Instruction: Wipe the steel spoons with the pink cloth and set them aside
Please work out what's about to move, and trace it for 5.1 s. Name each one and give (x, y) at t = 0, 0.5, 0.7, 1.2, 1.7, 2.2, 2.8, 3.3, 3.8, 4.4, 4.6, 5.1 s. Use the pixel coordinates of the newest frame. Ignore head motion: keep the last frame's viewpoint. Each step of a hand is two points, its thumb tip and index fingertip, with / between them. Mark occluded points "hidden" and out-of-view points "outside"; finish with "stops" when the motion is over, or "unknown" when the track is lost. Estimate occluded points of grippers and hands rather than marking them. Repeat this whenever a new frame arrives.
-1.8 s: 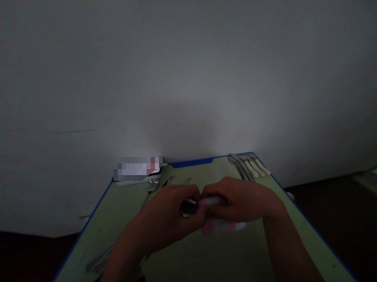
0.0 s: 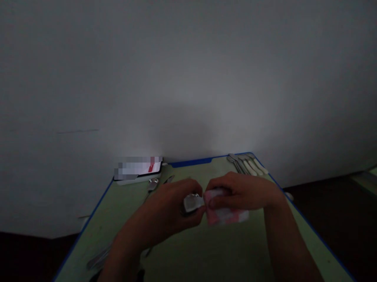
steel spoon with round bowl: (201, 201) (202, 189) (200, 194) (196, 200) (197, 194) (201, 197) (203, 197) stops
pink and white cloth: (224, 211) (239, 199) (232, 205) (228, 212) (232, 206) stops
left hand: (199, 208)/(199, 201) (192, 201)/(191, 190) (196, 202)/(194, 195) (203, 203)/(195, 205) (189, 196)/(182, 204) (196, 198)/(188, 203) (200, 201)/(191, 205) (200, 202)/(191, 205) stops
right hand: (214, 205)/(211, 201) (226, 192)/(225, 192) (220, 200)/(220, 197) (215, 208)/(212, 204) (220, 199)/(219, 197) (219, 203)/(216, 197) stops

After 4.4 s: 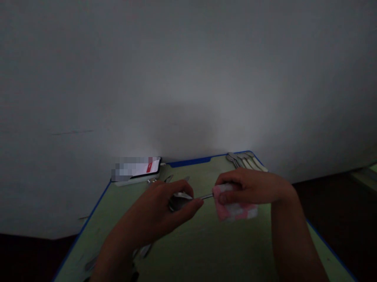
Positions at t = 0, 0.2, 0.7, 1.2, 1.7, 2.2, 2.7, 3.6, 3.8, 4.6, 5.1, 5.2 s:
steel spoon with round bowl: (205, 197) (205, 197) (205, 197) (205, 197) (203, 197) (189, 171) (185, 165) (185, 174) (194, 185) stops
pink and white cloth: (233, 206) (233, 206) (232, 206) (232, 207) (229, 208) (219, 195) (210, 195) (208, 188) (212, 179) (214, 180) (211, 178) (210, 175)
left hand: (200, 202)/(191, 205) (201, 202)/(192, 205) (201, 203)/(192, 205) (201, 203)/(192, 204) (197, 201)/(190, 204) (184, 169)/(178, 156) (192, 169)/(196, 171) (187, 181)/(190, 188) (195, 194)/(198, 197) stops
right hand: (220, 201)/(218, 196) (219, 201)/(218, 197) (219, 201)/(218, 197) (219, 202)/(218, 197) (217, 203)/(215, 199) (209, 184)/(211, 185) (199, 181)/(202, 185) (209, 176)/(203, 180) (216, 170)/(211, 169) (223, 166)/(209, 171) (216, 171)/(206, 167) (217, 169)/(205, 169)

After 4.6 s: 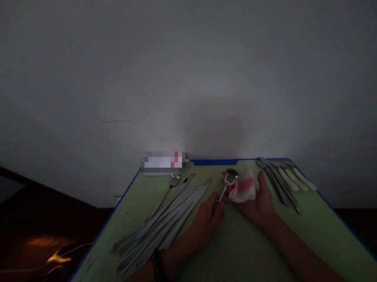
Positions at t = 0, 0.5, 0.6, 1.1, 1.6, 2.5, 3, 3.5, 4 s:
steel spoon with round bowl: (223, 193) (219, 191) (220, 190) (227, 194) (224, 191) (222, 197) (219, 198) (227, 201) (227, 197)
pink and white cloth: (243, 186) (239, 184) (238, 180) (238, 185) (241, 184) (233, 187) (232, 190) (234, 186) (237, 186)
left hand: (224, 201)/(227, 205) (221, 199)/(223, 202) (222, 199)/(224, 203) (227, 203)/(229, 207) (223, 202)/(226, 205) (224, 203)/(224, 211) (222, 201)/(223, 199) (231, 211)/(230, 215) (229, 207)/(233, 209)
right hand: (256, 173)/(237, 175) (245, 177)/(234, 170) (246, 175)/(233, 172) (250, 175)/(237, 173) (255, 174)/(244, 175) (237, 182)/(230, 180) (235, 184)/(227, 180) (238, 179)/(231, 176) (248, 177)/(231, 179)

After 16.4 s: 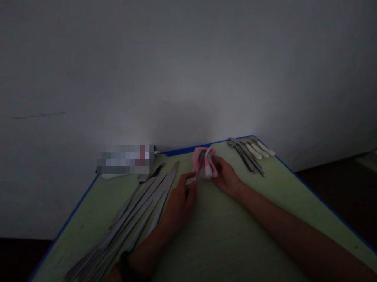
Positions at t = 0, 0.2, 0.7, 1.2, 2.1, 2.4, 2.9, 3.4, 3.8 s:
left hand: (197, 183)/(197, 177) (197, 184)/(197, 178) (198, 185)/(196, 175) (198, 185)/(194, 167) (199, 186)/(198, 169) (199, 187)/(198, 170) (199, 186)/(198, 170) (199, 187)/(199, 171) (198, 184)/(193, 168)

